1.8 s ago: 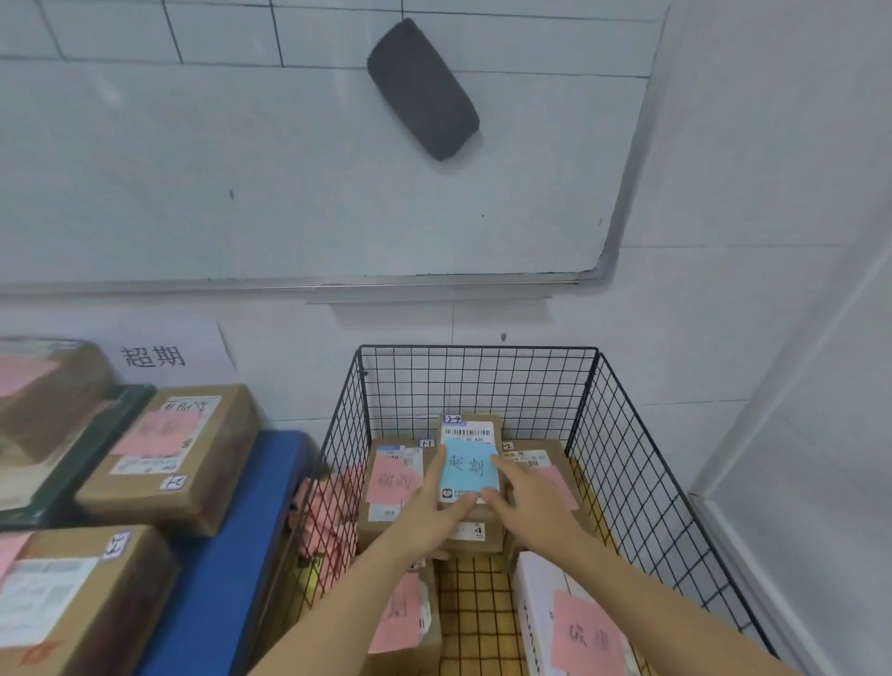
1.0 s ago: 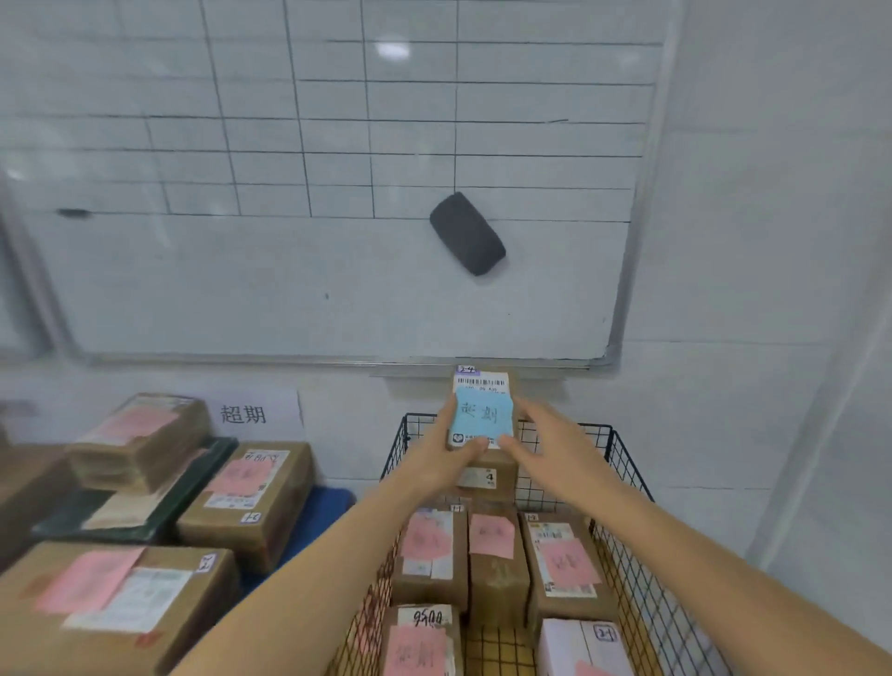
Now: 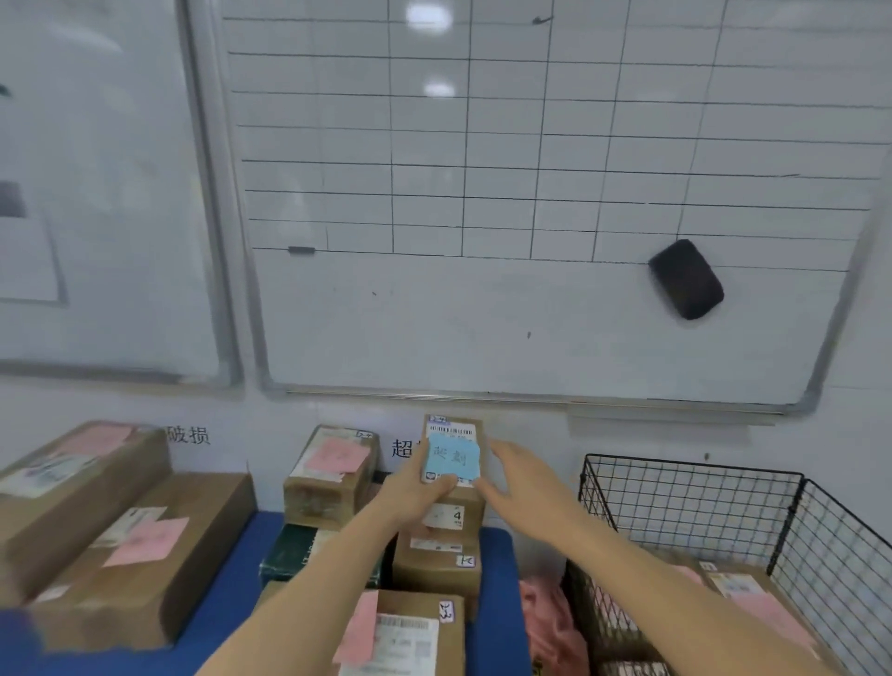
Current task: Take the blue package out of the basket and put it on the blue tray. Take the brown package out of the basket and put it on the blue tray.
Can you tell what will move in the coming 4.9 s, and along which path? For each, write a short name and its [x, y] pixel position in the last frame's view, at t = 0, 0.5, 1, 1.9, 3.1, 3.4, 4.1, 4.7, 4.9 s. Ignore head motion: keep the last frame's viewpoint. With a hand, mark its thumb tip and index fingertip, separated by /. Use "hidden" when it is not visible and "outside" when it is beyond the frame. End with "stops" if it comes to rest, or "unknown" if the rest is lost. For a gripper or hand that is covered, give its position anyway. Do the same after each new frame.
small cardboard box with blue note: [453, 471] [428, 487] stops
brown box marked 9500 with pink note: [634, 669] [634, 669] [634, 669] [634, 669] outside outside outside [736, 556] [732, 556]
left hand: [455, 478]/[426, 434] [426, 489]/[401, 450] [423, 480]/[401, 447] [728, 499]/[689, 457] outside/[633, 650] outside/[652, 658] outside/[664, 625] [774, 572]/[703, 493] [770, 566]/[697, 490]
right hand: [475, 471]/[479, 428] [431, 486]/[446, 453] [425, 484]/[442, 456] [771, 533]/[768, 488] outside/[689, 675] outside/[715, 671] [753, 670]/[735, 608] [817, 549]/[798, 484] [813, 550]/[792, 484]

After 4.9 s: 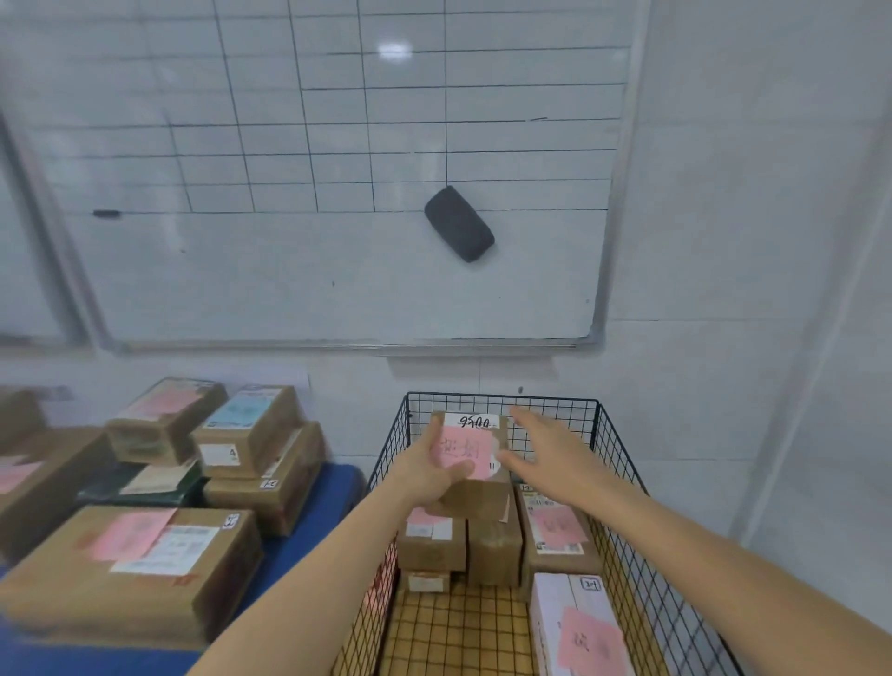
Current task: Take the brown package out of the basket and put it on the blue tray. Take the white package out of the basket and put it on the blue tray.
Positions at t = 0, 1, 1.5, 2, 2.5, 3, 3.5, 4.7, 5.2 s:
brown box marked 9500 with pink note: [470, 463] [212, 425] [93, 472] [92, 471] [101, 468] [111, 469] stops
white box with pink note: [580, 631] [580, 631] [580, 631] [580, 631] [580, 631] [580, 631] [580, 631] [547, 660] [502, 654]
left hand: [471, 464]/[440, 408] [205, 419]/[199, 371] [88, 471]/[81, 429] [77, 468]/[77, 430] [71, 447]/[69, 418] [197, 419]/[200, 368] [462, 468]/[456, 418] outside/[518, 587] outside/[478, 582]
right hand: [492, 447]/[504, 397] [222, 410]/[268, 361] [93, 463]/[139, 417] [66, 467]/[92, 436] [86, 460]/[115, 421] [218, 427]/[252, 378] [514, 484]/[537, 438] [543, 651]/[560, 609] [508, 658]/[528, 600]

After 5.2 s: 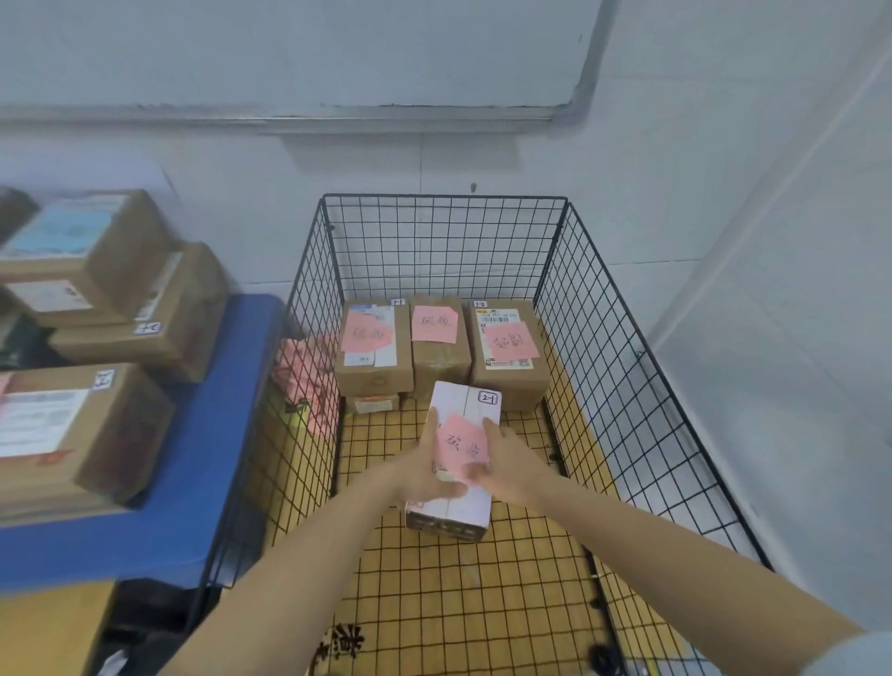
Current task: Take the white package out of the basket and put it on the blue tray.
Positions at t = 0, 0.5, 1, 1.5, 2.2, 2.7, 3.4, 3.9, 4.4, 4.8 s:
white box with pink note: [457, 457] [441, 438] [442, 327] [401, 299] [38, 253] outside outside outside outside outside
left hand: [465, 492]/[431, 403] [448, 464]/[422, 372] [440, 357]/[412, 238] [402, 329]/[338, 192] outside outside outside outside outside outside
right hand: [465, 463]/[482, 412] [465, 421]/[477, 386] [463, 284]/[476, 213] [434, 239]/[453, 132] outside outside outside outside outside outside

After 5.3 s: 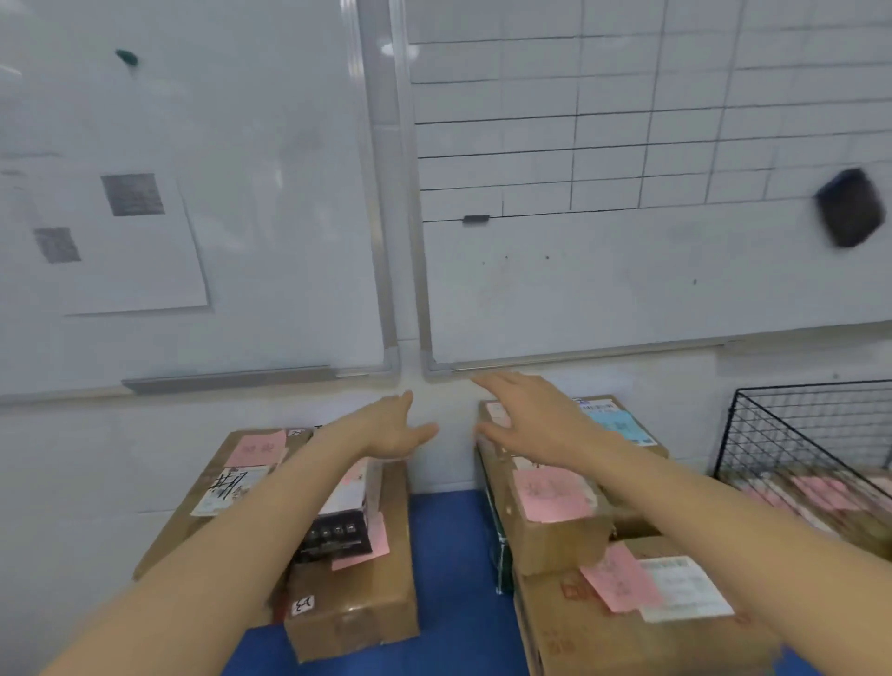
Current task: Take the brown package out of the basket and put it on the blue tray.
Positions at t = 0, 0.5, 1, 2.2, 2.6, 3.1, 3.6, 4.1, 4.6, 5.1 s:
brown box with barcode label and pink note: [867, 502] [867, 502] [867, 502] [885, 525] outside outside outside outside outside [817, 521]
left hand: [438, 422]/[408, 384] outside/[859, 404] outside outside outside outside outside outside outside outside/[852, 471]
right hand: [473, 418]/[468, 365] outside outside outside outside outside outside outside outside outside

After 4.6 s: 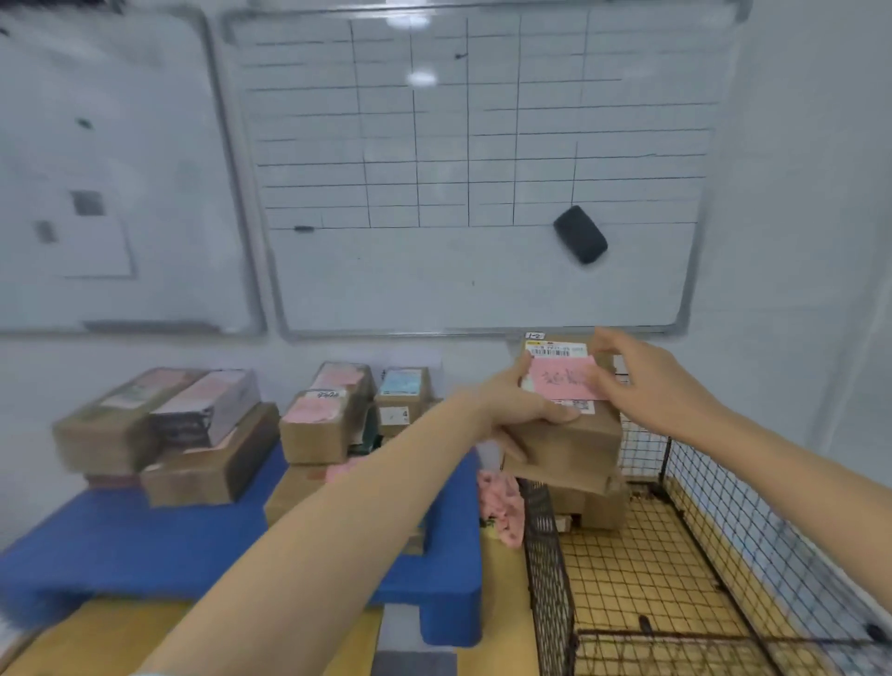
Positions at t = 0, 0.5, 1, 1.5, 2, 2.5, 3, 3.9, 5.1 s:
brown box with barcode label and pink note: [564, 407] [437, 428] [387, 439] [390, 449] [381, 451] stops
narrow taped brown box with pink note: [604, 507] [604, 507] [604, 507] [604, 507] [604, 507] [604, 507] [604, 507] [597, 475] [615, 499]
left hand: [570, 417]/[524, 355] [444, 430]/[403, 380] [382, 437]/[349, 399] [383, 443]/[365, 401] [371, 393]/[365, 359] [479, 393]/[469, 351] [637, 435]/[619, 397] [601, 475]/[576, 457] [613, 494]/[603, 478]
right hand: [585, 370]/[589, 325] [462, 376]/[468, 334] [394, 425]/[395, 398] [382, 434]/[392, 411] [398, 406]/[409, 384] [509, 396]/[522, 360] [646, 431]/[651, 403] [612, 474]/[612, 460] [627, 499]/[622, 484]

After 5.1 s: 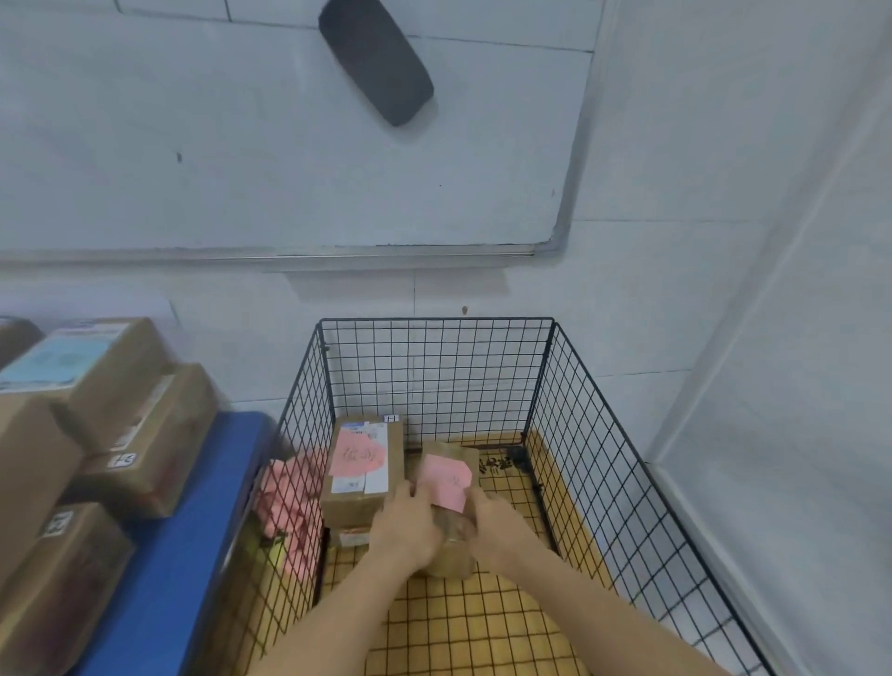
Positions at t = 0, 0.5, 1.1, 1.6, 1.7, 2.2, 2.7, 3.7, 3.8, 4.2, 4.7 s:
narrow taped brown box with pink note: [447, 505] [448, 500] [452, 522] [450, 523] [451, 528] [439, 542] [370, 573] outside outside outside outside
left hand: [438, 508]/[432, 477] [455, 510]/[433, 464] [471, 533]/[431, 475] [457, 537]/[429, 481] [459, 538]/[427, 477] [459, 538]/[415, 444] [386, 525]/[331, 399] outside outside outside outside
right hand: [458, 513]/[457, 484] [459, 504]/[462, 472] [469, 518]/[471, 482] [469, 500]/[471, 458] [471, 495]/[473, 460] [468, 473]/[481, 403] [407, 430]/[421, 332] outside outside outside outside

